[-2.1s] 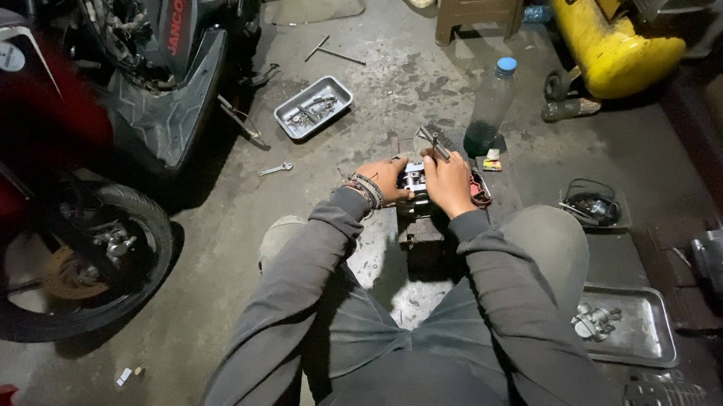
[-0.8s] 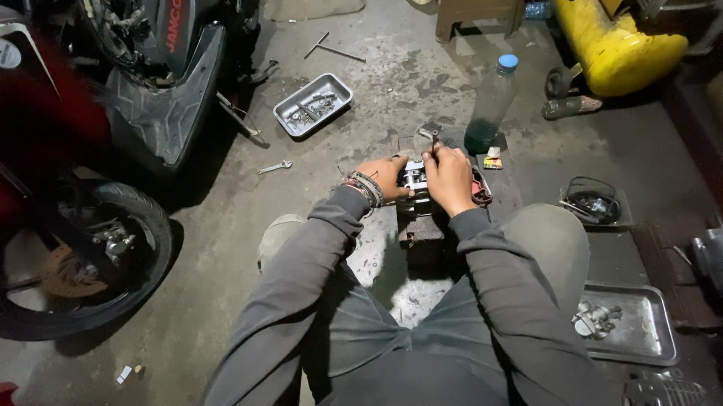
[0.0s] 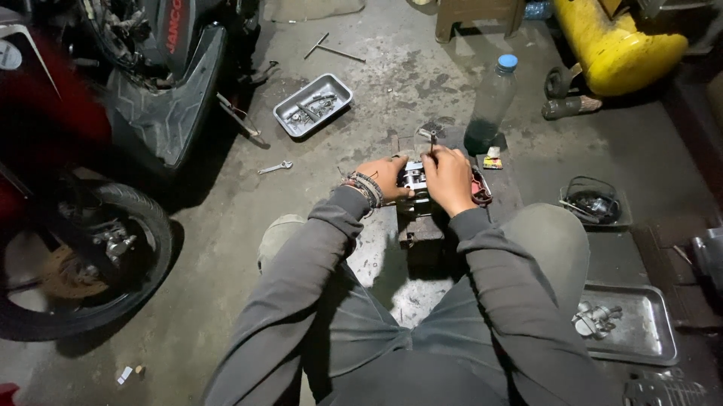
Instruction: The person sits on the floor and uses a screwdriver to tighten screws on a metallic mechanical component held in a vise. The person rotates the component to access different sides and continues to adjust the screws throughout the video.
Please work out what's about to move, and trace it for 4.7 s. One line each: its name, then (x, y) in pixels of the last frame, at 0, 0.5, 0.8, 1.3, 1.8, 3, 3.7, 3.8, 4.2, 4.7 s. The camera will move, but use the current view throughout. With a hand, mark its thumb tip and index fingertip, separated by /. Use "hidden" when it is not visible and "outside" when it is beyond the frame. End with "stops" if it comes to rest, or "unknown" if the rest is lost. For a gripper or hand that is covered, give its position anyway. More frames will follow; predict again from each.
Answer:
T-handle socket driver: (433, 141) (431, 140) (431, 140) (433, 143) (433, 142) (435, 138) (435, 139) (435, 139) (436, 140) (484, 120)
right hand: (422, 158)/(429, 161) (423, 160)/(428, 162) (421, 160)/(431, 166) (426, 157)/(431, 162) (425, 160)/(427, 160) (425, 156)/(432, 157) (425, 156)/(431, 160) (425, 157)/(434, 160) (426, 155)/(432, 161) (468, 127)/(455, 134)

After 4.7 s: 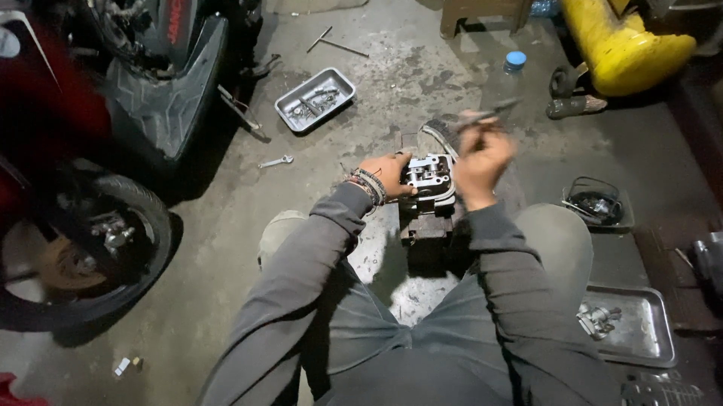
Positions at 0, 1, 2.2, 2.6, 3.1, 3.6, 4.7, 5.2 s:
silver finned engine cylinder head: (426, 180) (423, 184) (413, 171) stops
T-handle socket driver: (486, 116) (493, 120) (501, 115) (488, 117) (471, 118) (464, 122) (463, 129) (460, 127)
left hand: (417, 190)/(410, 154) (429, 183)/(412, 158) (407, 152)/(394, 167) stops
right hand: (469, 123)/(455, 130) (497, 139)/(487, 137) (498, 126)/(492, 123) (476, 127)/(470, 127) (462, 130)/(453, 128) (459, 133)/(448, 127) (451, 144)/(441, 132) (443, 143)/(437, 138)

